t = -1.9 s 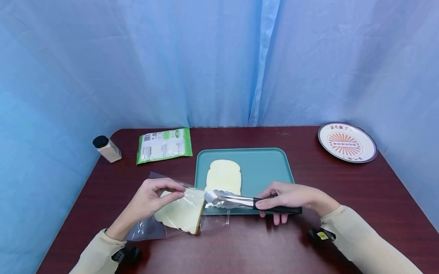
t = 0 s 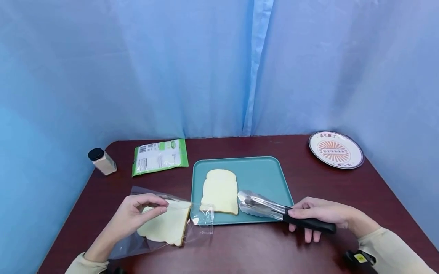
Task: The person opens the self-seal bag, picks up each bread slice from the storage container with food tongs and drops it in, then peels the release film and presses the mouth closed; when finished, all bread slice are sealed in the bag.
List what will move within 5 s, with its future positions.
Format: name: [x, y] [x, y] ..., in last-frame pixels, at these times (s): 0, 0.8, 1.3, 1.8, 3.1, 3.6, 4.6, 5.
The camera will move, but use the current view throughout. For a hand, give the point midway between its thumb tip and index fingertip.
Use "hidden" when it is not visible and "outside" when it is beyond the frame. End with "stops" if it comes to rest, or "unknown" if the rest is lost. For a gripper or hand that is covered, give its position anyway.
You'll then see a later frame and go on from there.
metal food tongs with black handle: [284, 214] [285, 218] [285, 221] [282, 221] [263, 211] [255, 212] [248, 208] [241, 206]
white bread slice: [220, 191] [220, 191] [220, 191] [218, 189] [215, 177] [214, 177] [212, 173] [211, 172]
right hand: [294, 219] [294, 222] [296, 224] [291, 226] [271, 216] [261, 218] [253, 214] [246, 212]

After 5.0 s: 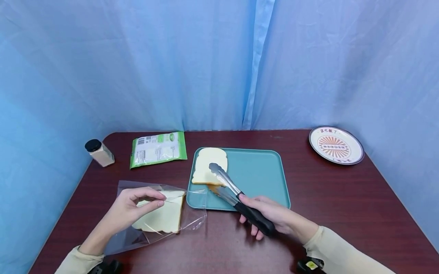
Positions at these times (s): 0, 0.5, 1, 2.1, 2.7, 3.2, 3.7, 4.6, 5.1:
metal food tongs with black handle: [239, 200] [249, 200] [254, 192] [235, 199] [255, 193] [253, 191] [258, 191] [259, 191] [262, 190]
white bread slice: [210, 166] [216, 166] [219, 164] [210, 169] [222, 165] [220, 164] [225, 163] [223, 164] [220, 162]
right hand: [244, 207] [252, 206] [258, 202] [238, 201] [258, 200] [258, 195] [262, 195] stops

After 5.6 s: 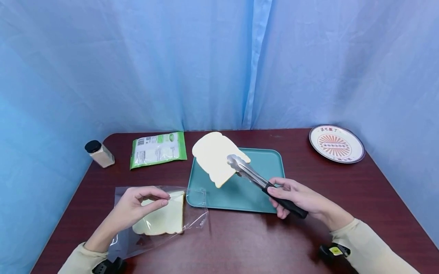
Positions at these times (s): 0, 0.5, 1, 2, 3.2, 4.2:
metal food tongs with black handle: [266, 186] [264, 197] [267, 203] [282, 222] [276, 209] [261, 213]
white bread slice: [219, 158] [211, 179] [210, 191] [221, 227] [220, 210] [208, 215]
left hand: [172, 200] [172, 200] [171, 200] [171, 199] [177, 204] [180, 205]
right hand: [272, 192] [270, 200] [275, 207] [294, 222] [285, 212] [269, 216]

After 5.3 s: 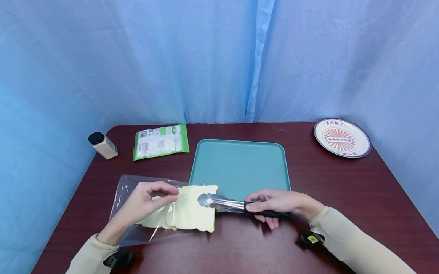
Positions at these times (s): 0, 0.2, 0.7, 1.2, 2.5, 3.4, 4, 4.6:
metal food tongs with black handle: [244, 207] [241, 205] [238, 207] [237, 210] [242, 207] [243, 214] [241, 210] [237, 212]
white bread slice: [192, 208] [189, 204] [186, 208] [184, 213] [182, 211] [180, 210] [177, 208] [175, 208]
right hand: [253, 211] [250, 209] [245, 210] [245, 213] [251, 213] [251, 218] [251, 215] [245, 216]

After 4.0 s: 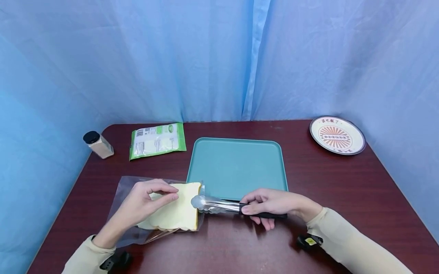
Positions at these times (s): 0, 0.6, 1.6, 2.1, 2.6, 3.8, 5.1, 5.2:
metal food tongs with black handle: [239, 208] [235, 210] [224, 210] [223, 208] [216, 212] [225, 206] [311, 161] [313, 162]
clear self-seal plastic bag: [154, 209] [150, 207] [145, 211] [149, 205] [146, 206] [157, 207] stops
white bread slice: [160, 212] [158, 213] [151, 217] [154, 211] [147, 212] [159, 213] stops
white bread slice: [175, 206] [172, 207] [161, 208] [162, 203] [156, 205] [163, 204] stops
left hand: [182, 194] [182, 195] [182, 198] [179, 195] [183, 196] [183, 191] [178, 183] [177, 183]
right hand: [249, 213] [243, 214] [233, 214] [231, 213] [222, 216] [235, 212] [315, 167] [318, 166]

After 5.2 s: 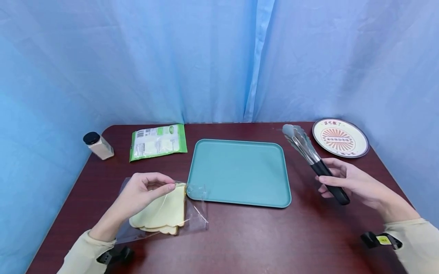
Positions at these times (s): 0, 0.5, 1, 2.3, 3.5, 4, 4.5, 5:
metal food tongs with black handle: [317, 165] [321, 168] [318, 174] [320, 178] stops
clear self-seal plastic bag: [158, 209] [159, 210] [159, 210] [160, 210] [207, 176] [213, 180] [226, 184] [237, 189]
white bread slice: [158, 214] [158, 214] [158, 215] [158, 214] [212, 175] [218, 177] [229, 185] [238, 189]
white bread slice: [160, 206] [161, 207] [161, 207] [161, 207] [207, 171] [213, 174] [224, 184] [236, 194]
left hand: [178, 186] [178, 186] [180, 186] [177, 184] [202, 142] [211, 145] [216, 152] [215, 156]
right hand: [321, 169] [326, 170] [322, 173] [325, 165] [244, 170] [243, 162] [249, 159] [252, 156]

